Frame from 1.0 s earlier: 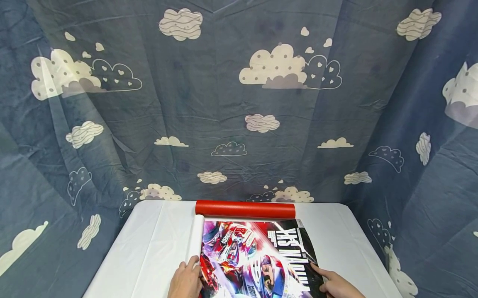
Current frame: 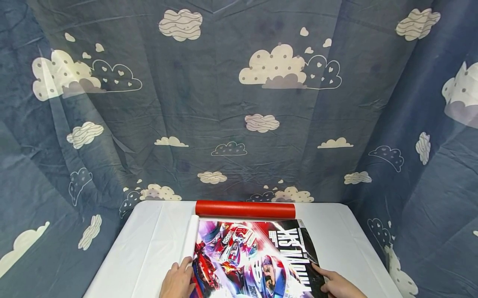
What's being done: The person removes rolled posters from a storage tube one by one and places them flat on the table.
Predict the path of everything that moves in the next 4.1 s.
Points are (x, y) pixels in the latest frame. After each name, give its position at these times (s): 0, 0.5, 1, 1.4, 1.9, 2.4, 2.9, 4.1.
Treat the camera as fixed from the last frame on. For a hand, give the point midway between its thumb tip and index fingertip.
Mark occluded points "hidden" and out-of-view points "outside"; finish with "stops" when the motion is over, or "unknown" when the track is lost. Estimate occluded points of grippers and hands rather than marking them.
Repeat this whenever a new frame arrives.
left hand: (201, 279) (194, 278) (189, 280) (179, 272) (175, 266) (171, 263) (164, 250) (160, 252)
right hand: (322, 277) (325, 278) (329, 279) (331, 280) (332, 275) (331, 271) (342, 264) (348, 268)

